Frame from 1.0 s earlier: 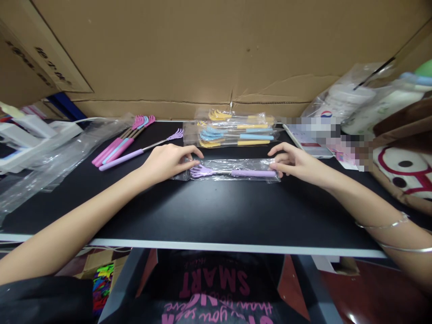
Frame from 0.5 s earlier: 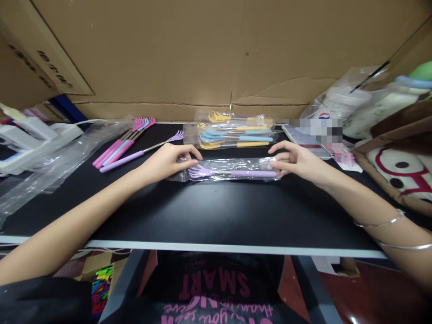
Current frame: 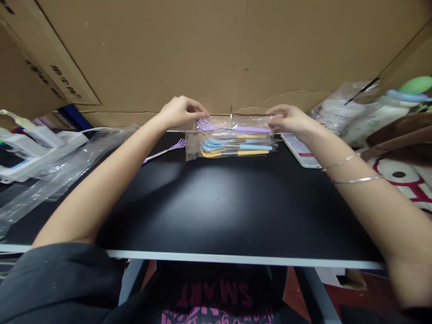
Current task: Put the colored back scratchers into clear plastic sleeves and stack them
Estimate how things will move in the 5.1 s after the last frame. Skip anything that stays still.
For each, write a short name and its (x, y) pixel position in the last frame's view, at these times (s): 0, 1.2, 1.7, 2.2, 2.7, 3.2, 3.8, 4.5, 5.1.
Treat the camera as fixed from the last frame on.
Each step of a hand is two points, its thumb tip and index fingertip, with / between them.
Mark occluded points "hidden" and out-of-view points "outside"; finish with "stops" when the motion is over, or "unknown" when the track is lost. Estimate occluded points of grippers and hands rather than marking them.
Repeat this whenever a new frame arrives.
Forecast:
clear plastic sleeve: hidden hidden (62, 172) (70, 131) (196, 174) (219, 213) (222, 193) (219, 188) (219, 188)
left hand: (206, 117)/(205, 117) (122, 148)/(124, 147) (57, 198)/(68, 189) (65, 176)/(70, 147) (198, 202)/(204, 201) (231, 230)/(234, 219) (204, 190)/(216, 184) (192, 191)/(200, 174) (156, 157)/(147, 157)
right hand: (263, 125)/(267, 116) (278, 186)/(273, 186) (295, 214)/(285, 208) (295, 213)/(284, 203) (257, 214)/(244, 207) (237, 203)/(228, 195) (242, 194)/(228, 192) (257, 187)/(243, 174) (256, 188)/(242, 176)

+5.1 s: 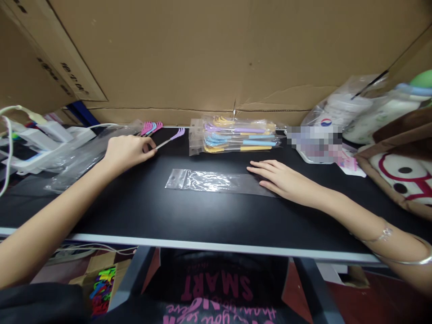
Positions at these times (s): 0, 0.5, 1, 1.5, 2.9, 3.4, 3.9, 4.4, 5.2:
purple back scratcher: (154, 149) (220, 140) (269, 151) (304, 154) (274, 181) (256, 180) (262, 174) (261, 175) (255, 173)
clear plastic sleeve: (221, 182) (221, 182) (225, 183) (223, 176) (211, 177) (207, 175) (225, 168) stops
left hand: (161, 151)/(152, 151) (234, 143)/(222, 142) (260, 179)/(259, 160) (240, 185)/(240, 167) (228, 187)/(230, 168) (217, 189)/(221, 157) (206, 176)/(212, 158) (210, 177)/(220, 160) (199, 176)/(207, 156)
right hand: (259, 182)/(245, 171) (244, 174)/(231, 162) (269, 161)/(265, 159) (305, 155)/(297, 161) (275, 184)/(270, 189) (264, 189)/(263, 181) (274, 180)/(274, 174) (276, 184)/(270, 175) (275, 183)/(276, 173)

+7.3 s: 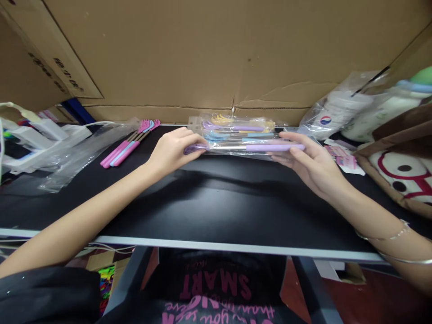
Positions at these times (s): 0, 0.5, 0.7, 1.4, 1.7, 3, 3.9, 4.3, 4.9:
purple back scratcher: (244, 147) (243, 155) (239, 161) (234, 163) (234, 166) (234, 162) (252, 154) (248, 149) (247, 126)
clear plastic sleeve: (238, 147) (240, 158) (236, 162) (234, 162) (235, 160) (236, 157) (248, 149) (240, 145) (242, 130)
left hand: (203, 148)/(203, 147) (227, 122)/(226, 129) (231, 132)/(234, 136) (237, 206)/(237, 209) (241, 213)/(232, 203) (230, 190)/(237, 186) (268, 181)/(267, 172) (265, 163)/(276, 152) (210, 119)/(210, 117)
right hand: (287, 146)/(278, 136) (256, 202)/(257, 200) (243, 198)/(244, 207) (245, 202)/(246, 203) (244, 197)/(245, 202) (255, 203)/(239, 187) (254, 198)/(262, 183) (278, 175)/(264, 179) (286, 129)/(285, 142)

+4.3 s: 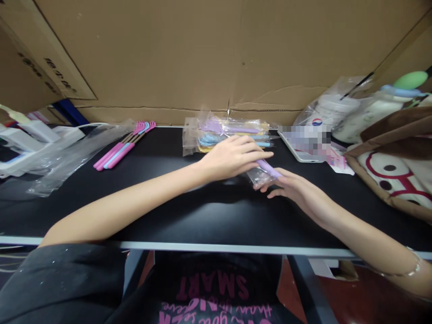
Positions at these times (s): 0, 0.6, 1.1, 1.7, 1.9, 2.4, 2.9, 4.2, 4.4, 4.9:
purple back scratcher: (243, 150) (241, 127) (232, 123) (232, 127) stops
clear plastic sleeve: (235, 147) (235, 131) (229, 125) stops
clear plastic sleeve: hidden hidden hidden hidden hidden (92, 146) hidden (214, 188) (220, 188) (224, 184)
left hand: (260, 164)/(270, 153) (206, 121)/(206, 119) (206, 121)/(204, 118) (207, 121)/(204, 115) (184, 119)/(185, 113) (107, 141)/(104, 140) unknown
right hand: (272, 175)/(259, 179) (279, 131)/(278, 144) (257, 123)/(264, 126) (259, 122)/(264, 122) (269, 122)/(267, 119) (279, 170)/(281, 168) (292, 205)/(286, 194) (275, 203)/(269, 193) (252, 214)/(245, 197) (268, 202)/(257, 189)

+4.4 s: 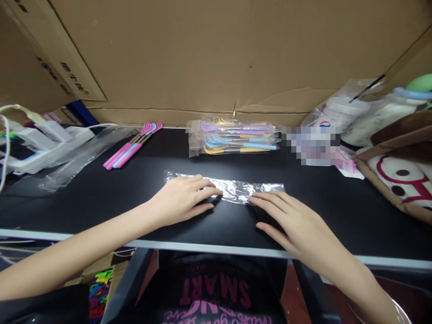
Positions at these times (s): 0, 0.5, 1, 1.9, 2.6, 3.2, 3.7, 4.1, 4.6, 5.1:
clear plastic sleeve: (226, 190) (230, 186) (228, 186) (237, 223) (227, 177) (223, 175) stops
pink back scratcher: (140, 145) (140, 145) (140, 145) (140, 145) (140, 145) (140, 143) (150, 130) (225, 150) (270, 169) (275, 165)
left hand: (213, 202)/(218, 192) (192, 198)/(200, 189) (190, 187)/(192, 189) (230, 243)/(240, 222) (204, 193)/(213, 181) (149, 151)/(131, 148) (151, 135)/(140, 137) (218, 154)/(218, 149) (258, 177)/(258, 173) (237, 187)/(241, 168)
right hand: (258, 217)/(250, 199) (275, 205)/(263, 191) (272, 193)/(262, 186) (266, 253)/(263, 254) (256, 176)/(257, 166) (256, 176)/(258, 166) (255, 177)/(255, 167) (255, 177)/(248, 161) (264, 164)/(264, 171) (267, 158)/(268, 165)

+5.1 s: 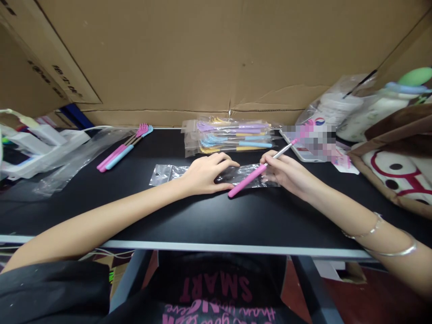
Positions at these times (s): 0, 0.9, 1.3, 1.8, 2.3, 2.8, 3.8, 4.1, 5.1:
clear plastic sleeve: (217, 176) (206, 175) (203, 170) (202, 171) (190, 165) (184, 166) (175, 165) (180, 166) (211, 175)
pink back scratcher: (269, 163) (268, 164) (266, 168) (272, 168) (292, 153) (279, 171) (252, 173) (243, 172) (228, 176)
left hand: (233, 186)/(238, 167) (240, 188)/(244, 163) (244, 181)/(248, 164) (243, 182)/(244, 164) (229, 170)/(230, 153) (224, 173)/(227, 154) (223, 172)/(224, 165) (226, 174)/(228, 164) (220, 182)/(229, 169)
right hand: (262, 156)/(264, 163) (260, 155)/(261, 165) (261, 154)/(262, 167) (263, 151)/(269, 167) (278, 148)/(276, 157) (262, 173)/(261, 171) (267, 179)/(268, 179) (260, 174)/(264, 177) (252, 182)/(253, 174)

